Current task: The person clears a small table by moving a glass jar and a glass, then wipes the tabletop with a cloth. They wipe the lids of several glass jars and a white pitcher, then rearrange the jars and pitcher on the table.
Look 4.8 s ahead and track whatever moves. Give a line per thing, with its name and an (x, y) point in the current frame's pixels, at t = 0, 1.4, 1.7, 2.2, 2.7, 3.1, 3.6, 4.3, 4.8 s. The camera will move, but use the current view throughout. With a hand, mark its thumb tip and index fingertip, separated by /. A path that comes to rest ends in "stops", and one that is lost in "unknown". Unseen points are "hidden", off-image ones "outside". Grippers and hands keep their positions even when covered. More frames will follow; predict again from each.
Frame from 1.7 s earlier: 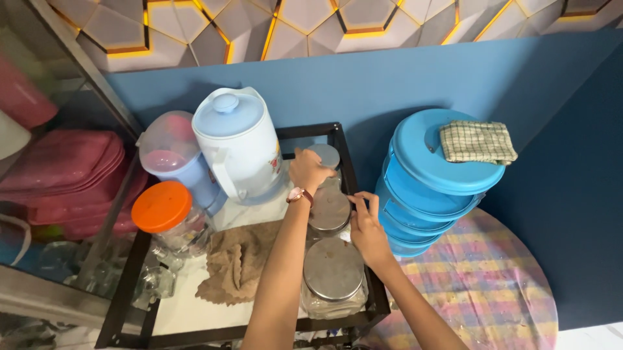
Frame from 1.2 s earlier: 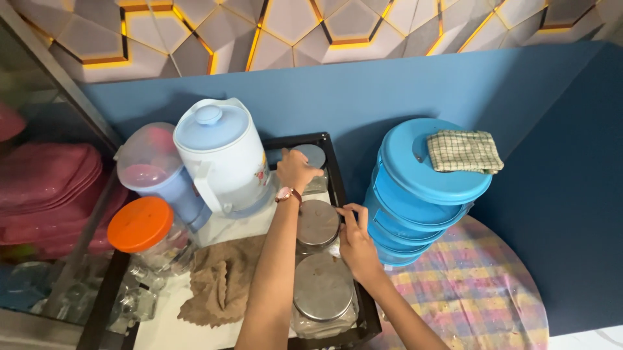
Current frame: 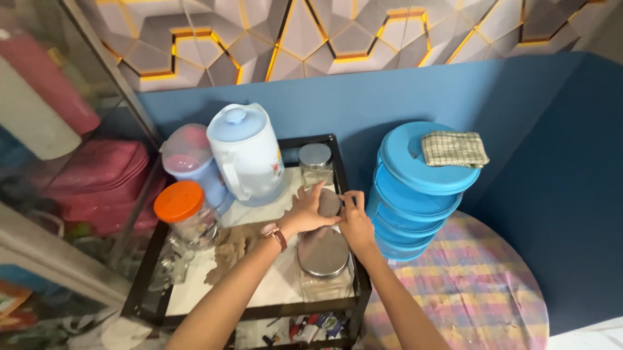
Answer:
medium glass jar with steel lid: (325, 210) (321, 192) (321, 190) (319, 190) stops
large square glass jar with steel lid: (325, 264) (325, 264) (325, 264) (325, 264) (325, 264) (329, 264) (328, 258) (324, 232) (325, 226)
left hand: (338, 225)/(322, 181) (333, 197)/(314, 163) (334, 193)/(316, 159) (334, 194)/(315, 164) (330, 228)/(323, 208) (339, 289)/(325, 227) (336, 281)/(325, 218) (328, 249)/(319, 195) (319, 258)/(293, 198)

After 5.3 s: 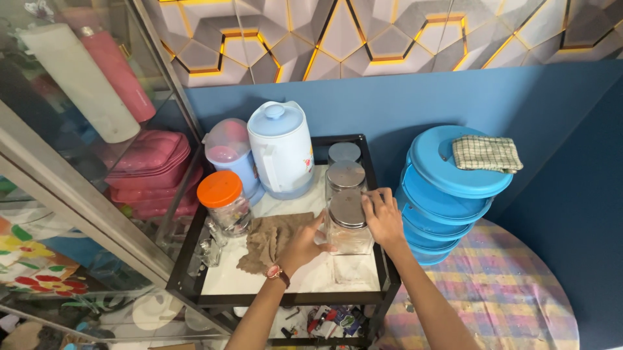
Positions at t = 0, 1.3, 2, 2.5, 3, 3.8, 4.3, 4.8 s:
brown cloth: (272, 243) (348, 275) (348, 277) (327, 278) (351, 284) (237, 280) (308, 281) (350, 284)
left hand: (336, 251)/(327, 206) (372, 303)/(365, 289) (378, 299)/(372, 284) (342, 298)/(334, 279) (370, 309)/(369, 284) (258, 297)/(246, 276) (340, 291)/(328, 276) (376, 306)/(368, 284)
right hand: (364, 199)/(365, 195) (369, 200)/(369, 201) (367, 216)/(375, 203) stops

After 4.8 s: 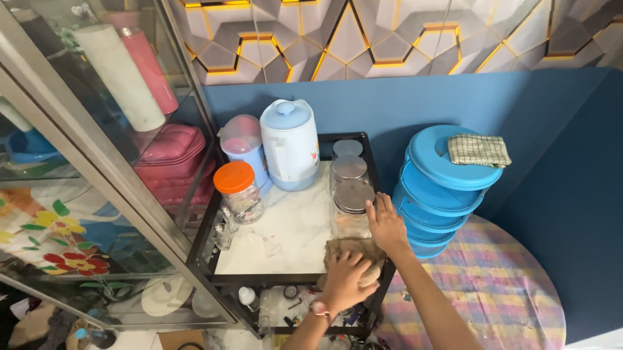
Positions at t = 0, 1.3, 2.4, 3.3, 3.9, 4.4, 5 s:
brown cloth: (353, 260) (289, 227) (289, 216) (306, 209) (290, 211) (271, 165) (289, 167)
left hand: (376, 286)/(369, 267) (309, 239)/(302, 221) (306, 227)/(301, 209) (325, 212)/(319, 196) (309, 220)/(299, 202) (278, 179)/(265, 172) (303, 182)/(286, 170)

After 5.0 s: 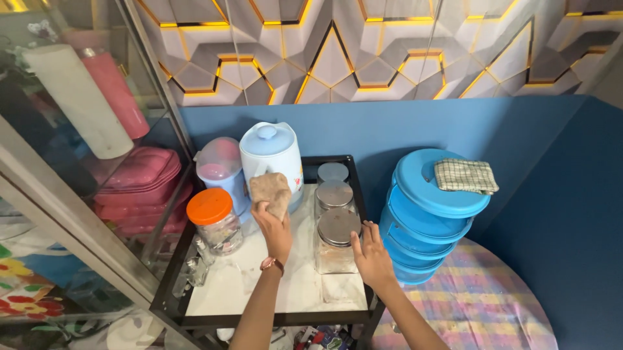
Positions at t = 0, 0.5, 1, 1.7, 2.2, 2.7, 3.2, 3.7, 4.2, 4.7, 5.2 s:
brown cloth: (271, 195) (202, 187) (211, 194) (215, 197) (213, 199) (219, 200) (183, 192) (220, 157) (220, 155) (216, 163) (222, 152)
left hand: (286, 211)/(267, 200) (219, 201)/(206, 179) (229, 210)/(218, 192) (233, 214)/(222, 198) (230, 214)/(218, 201) (238, 216)/(230, 208) (188, 193)/(190, 191) (238, 170)/(229, 156) (242, 153)/(237, 147) (241, 181)/(233, 168) (242, 147)/(236, 140)
right hand: (354, 235)/(364, 225) (354, 234)/(362, 228) (336, 229)/(340, 205) (220, 231)/(235, 193) (225, 230)/(239, 205) (231, 232)/(243, 207) (217, 239)/(237, 205) (210, 239)/(235, 202) (220, 238)/(237, 201) (210, 240)/(235, 204) (218, 242)/(237, 201)

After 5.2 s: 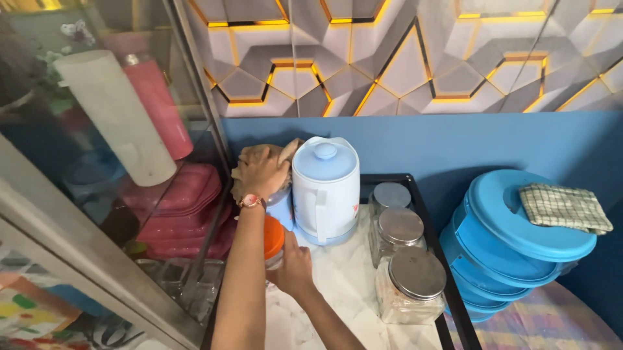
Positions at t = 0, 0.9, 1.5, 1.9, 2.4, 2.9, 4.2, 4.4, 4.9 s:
brown cloth: (263, 167) (270, 186) (263, 222) (261, 236) (280, 249) (327, 284) outside outside outside
left hand: (286, 163)/(278, 153) (268, 205)/(264, 194) (271, 239)/(262, 214) (273, 254)/(260, 231) (291, 281)/(270, 260) (352, 296)/(337, 268) outside outside (429, 300)/(415, 246)
right hand: (259, 274)/(280, 225) (252, 277)/(281, 229) (261, 279)/(286, 233) (268, 277)/(286, 236) (339, 272)/(341, 247) (422, 269)/(425, 252) (424, 265)/(423, 248) (426, 265)/(423, 246) (438, 273)/(444, 251)

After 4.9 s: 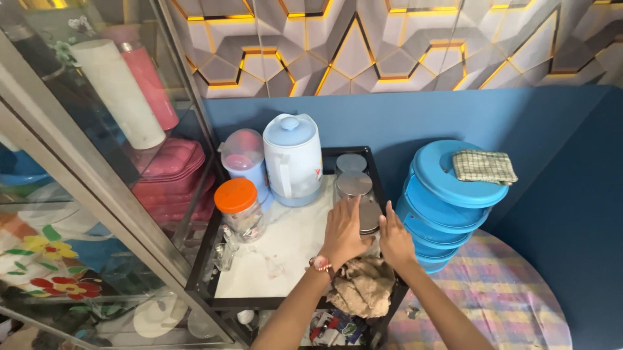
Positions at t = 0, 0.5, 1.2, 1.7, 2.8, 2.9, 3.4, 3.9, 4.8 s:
large square glass jar with steel lid: (362, 226) (352, 224) (285, 230) (281, 228) (281, 228) (281, 228) (281, 228) (284, 227) (281, 217)
left hand: (370, 235)/(358, 193) (364, 234)/(344, 188) (297, 234)/(283, 197) (297, 183)/(263, 157) (262, 168)/(268, 141) (262, 165)/(267, 141) (268, 181)/(264, 149) (284, 237)/(295, 198) (361, 194)/(346, 174)
right hand: (382, 219)/(389, 202) (387, 231)/(383, 208) (386, 231)/(381, 211) (386, 232)/(379, 214) (375, 229)/(382, 205) stops

